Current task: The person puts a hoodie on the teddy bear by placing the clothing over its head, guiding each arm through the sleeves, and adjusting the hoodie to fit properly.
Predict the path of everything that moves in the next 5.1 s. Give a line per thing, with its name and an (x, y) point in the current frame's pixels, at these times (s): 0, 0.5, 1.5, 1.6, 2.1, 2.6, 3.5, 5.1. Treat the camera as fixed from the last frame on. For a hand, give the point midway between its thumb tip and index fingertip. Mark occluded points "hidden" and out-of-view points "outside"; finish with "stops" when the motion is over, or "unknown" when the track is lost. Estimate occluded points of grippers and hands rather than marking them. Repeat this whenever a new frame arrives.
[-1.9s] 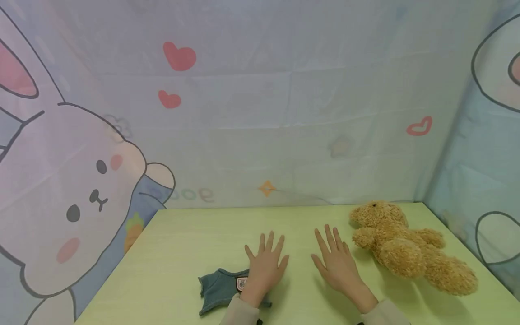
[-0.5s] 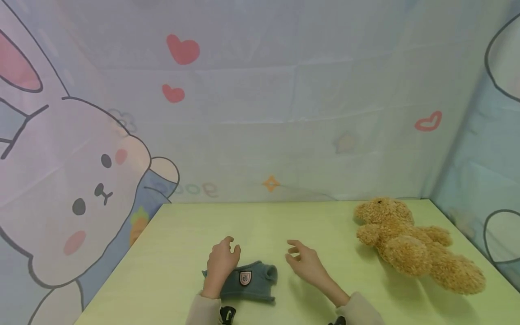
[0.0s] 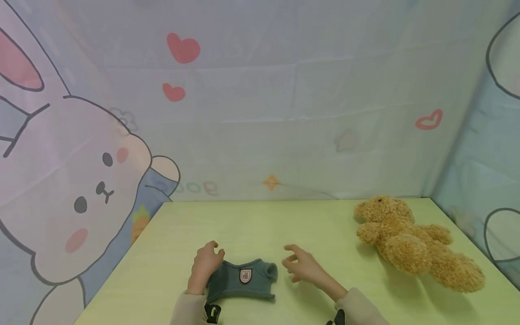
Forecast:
small teal sweater with badge: (241, 280) (241, 280) (254, 279) (256, 279) (263, 273) (279, 262) (328, 236) (406, 215)
left hand: (221, 242) (220, 252) (232, 260) (235, 260) (247, 252) (261, 237) (296, 221) (361, 204)
right hand: (280, 249) (274, 256) (273, 258) (274, 258) (279, 254) (294, 250) (339, 220) (417, 201)

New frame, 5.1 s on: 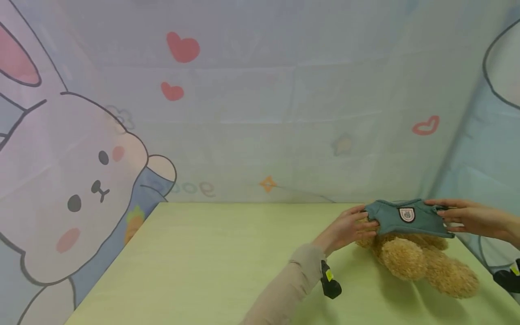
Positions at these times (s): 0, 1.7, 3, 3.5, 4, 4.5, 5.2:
small teal sweater with badge: (404, 218) (378, 227) (303, 223) (307, 214) (305, 213) (305, 216) (305, 218)
tan teddy bear: (409, 250) (409, 250) (409, 250) (409, 250) (409, 250) (409, 250) (318, 252)
left hand: (358, 207) (337, 214) (269, 216) (278, 203) (274, 212) (280, 224) (277, 217)

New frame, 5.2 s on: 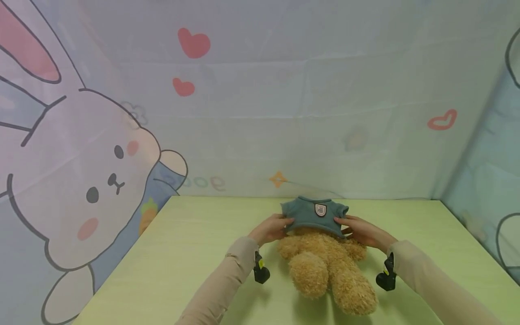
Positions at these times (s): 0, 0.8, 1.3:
small teal sweater with badge: (314, 216) (320, 207) (324, 191)
left hand: (286, 214) (291, 202) (291, 191)
right hand: (331, 214) (334, 200) (341, 184)

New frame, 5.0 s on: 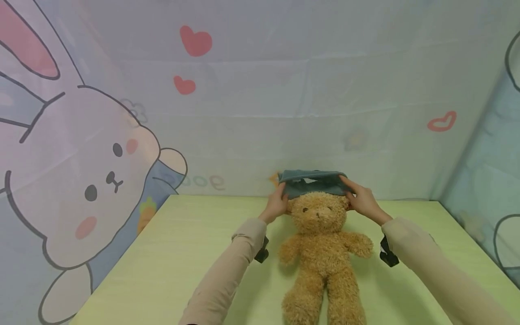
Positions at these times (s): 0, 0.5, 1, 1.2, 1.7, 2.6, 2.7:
small teal sweater with badge: (313, 182) (311, 182) (309, 185) (307, 186) (307, 191) (293, 196) (292, 197)
left hand: (284, 185) (283, 187) (282, 191) (283, 191) (290, 198) (289, 205) (289, 206)
right hand: (336, 182) (334, 185) (337, 193) (337, 197) (339, 199) stops

